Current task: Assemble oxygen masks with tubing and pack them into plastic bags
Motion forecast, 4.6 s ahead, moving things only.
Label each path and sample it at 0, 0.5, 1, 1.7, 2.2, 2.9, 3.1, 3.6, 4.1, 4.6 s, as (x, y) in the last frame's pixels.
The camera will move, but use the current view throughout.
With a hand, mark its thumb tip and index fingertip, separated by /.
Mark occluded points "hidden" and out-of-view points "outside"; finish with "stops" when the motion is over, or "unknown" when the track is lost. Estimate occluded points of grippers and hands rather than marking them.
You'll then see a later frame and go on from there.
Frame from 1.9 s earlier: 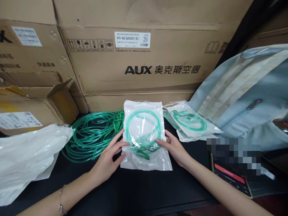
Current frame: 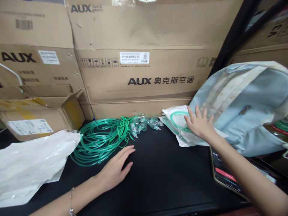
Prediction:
clear green oxygen mask: (154, 124) (154, 124) (154, 124) (154, 124) (154, 124) (149, 134) (141, 141) (140, 144) stops
left hand: (131, 162)/(137, 150) (136, 165)/(141, 148) (136, 165)/(141, 148) (136, 165)/(141, 149) (136, 165)/(140, 150) (140, 153)/(142, 139) (143, 146)/(142, 138) (141, 146)/(140, 141) stops
right hand: (183, 115)/(186, 108) (145, 161)/(139, 148) (145, 161)/(138, 148) unknown

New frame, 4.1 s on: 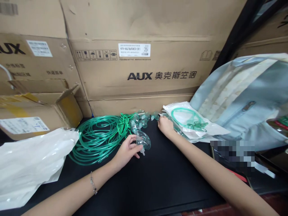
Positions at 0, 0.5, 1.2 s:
right hand: (157, 121)/(158, 119) (160, 122)/(159, 121) (148, 129)/(148, 131)

